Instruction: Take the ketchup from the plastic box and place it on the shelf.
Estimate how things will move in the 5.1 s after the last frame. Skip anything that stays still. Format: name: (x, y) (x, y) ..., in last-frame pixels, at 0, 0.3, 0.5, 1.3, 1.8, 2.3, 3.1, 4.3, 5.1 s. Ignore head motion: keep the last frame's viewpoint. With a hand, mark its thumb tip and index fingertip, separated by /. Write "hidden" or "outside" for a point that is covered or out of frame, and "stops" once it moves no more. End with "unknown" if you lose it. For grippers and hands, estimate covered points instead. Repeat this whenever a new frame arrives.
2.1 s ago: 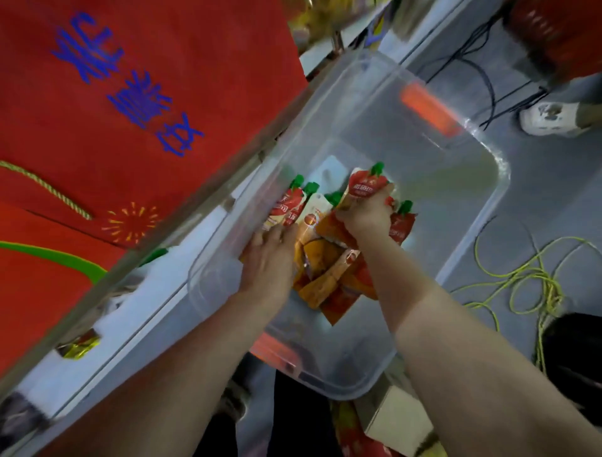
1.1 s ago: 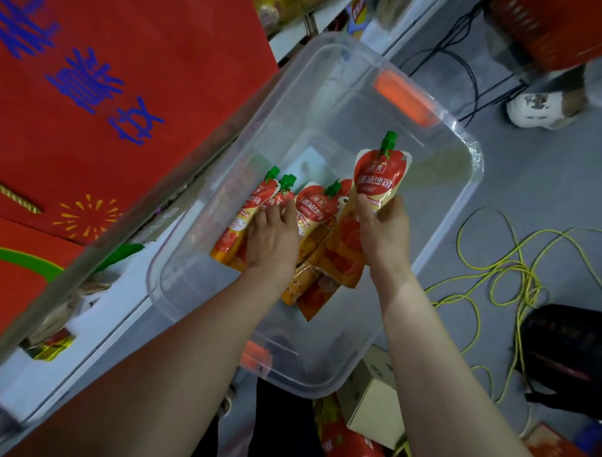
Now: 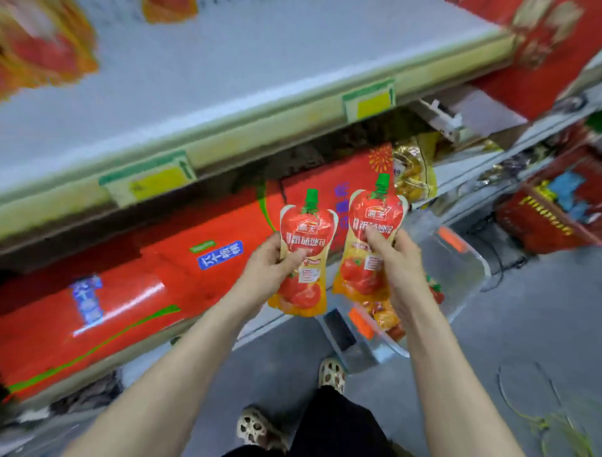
red ketchup pouch with green cap: (369, 241) (266, 166) (123, 6) outside outside stops
red ketchup pouch with green cap: (304, 258) (189, 182) (44, 80) (39, 34) (68, 46) outside outside hidden hidden
left hand: (307, 254)/(306, 243) (162, 180)/(171, 163) outside outside (29, 3)/outside (105, 7)/outside (148, 48)/(115, 22) (373, 258)/(385, 249) (378, 292)/(380, 285)
right hand: (365, 230)/(363, 224) (267, 142)/(269, 114) outside outside outside outside outside (421, 313)/(418, 303) (407, 284)/(426, 286)

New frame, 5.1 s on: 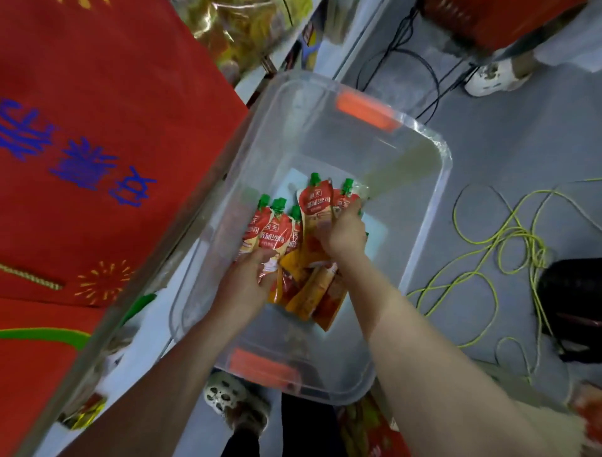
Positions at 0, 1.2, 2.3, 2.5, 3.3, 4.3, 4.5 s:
red ketchup pouch with green cap: (316, 217) (337, 214) hidden hidden hidden hidden hidden
left hand: (274, 274)/(275, 253) (304, 244)/(283, 212) unknown
right hand: (319, 222)/(349, 205) (338, 216)/(358, 205) unknown

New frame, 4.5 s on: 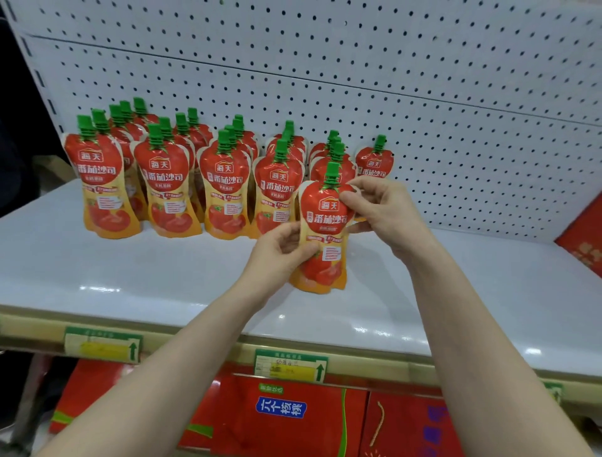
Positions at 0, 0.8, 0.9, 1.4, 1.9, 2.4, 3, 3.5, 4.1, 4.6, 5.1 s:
red ketchup pouch with green cap: (325, 234) (326, 205) (326, 206) (330, 196) stops
left hand: (317, 243)/(317, 227) (321, 255)/(309, 223) (321, 255)/(309, 223) (325, 261)/(325, 231) outside outside outside outside outside outside outside
right hand: (343, 193)/(338, 195) (349, 176)/(344, 177) (347, 177)/(343, 176) (402, 232)/(396, 232) outside outside outside outside outside outside outside

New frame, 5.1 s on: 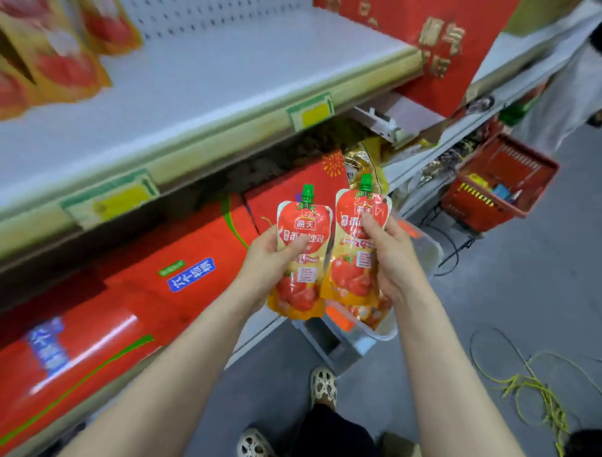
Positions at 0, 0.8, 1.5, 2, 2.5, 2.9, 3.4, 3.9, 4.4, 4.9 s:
red ketchup pouch with green cap: (357, 244) outside outside outside outside outside hidden hidden hidden hidden
red ketchup pouch with green cap: (301, 256) (7, 50) (57, 54) (115, 56) (149, 17) (113, 19) stops
left hand: (309, 238)/(307, 231) outside outside (91, 3)/outside (158, 64)/(131, 42) (161, 70)/(119, 42) (158, 69)/(123, 43) (268, 108)/(278, 89) (355, 277)/(354, 263) (347, 300)/(338, 275)
right hand: (360, 216)/(353, 211) outside outside outside outside outside outside (372, 129)/(364, 131) (391, 288)/(393, 283) (374, 279)/(398, 278)

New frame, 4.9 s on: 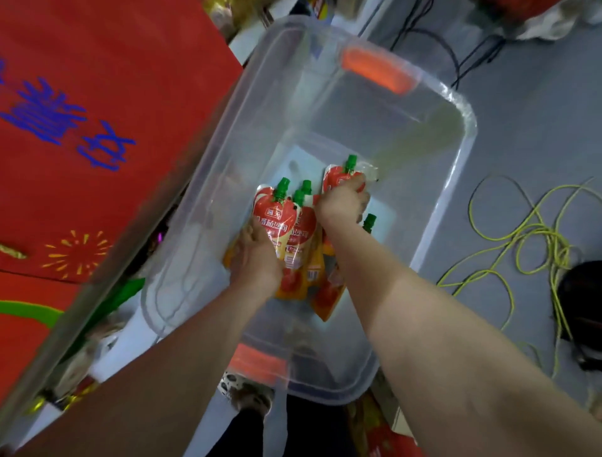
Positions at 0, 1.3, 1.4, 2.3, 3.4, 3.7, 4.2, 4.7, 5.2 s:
red ketchup pouch with green cap: (272, 228) outside hidden hidden hidden hidden hidden hidden hidden

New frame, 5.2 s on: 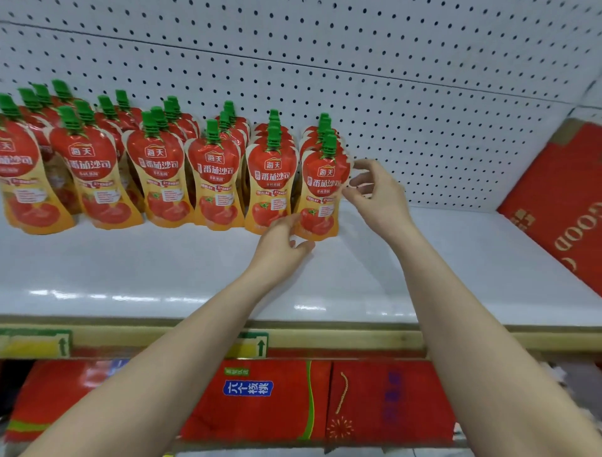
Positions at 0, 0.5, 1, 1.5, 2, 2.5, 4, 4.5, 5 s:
red ketchup pouch with green cap: hidden outside outside outside outside outside (359, 168) (366, 162) (366, 162)
red ketchup pouch with green cap: hidden outside outside outside outside outside (317, 209) (342, 223) (398, 210)
left hand: (314, 238)/(306, 212) (378, 361)/(397, 351) outside outside outside outside (314, 195)/(316, 183) (344, 208)/(345, 194) (386, 234)/(380, 215)
right hand: (343, 186)/(351, 167) outside/(509, 449) outside outside outside outside (363, 143)/(368, 133) (388, 149)/(384, 155) (416, 185)/(415, 192)

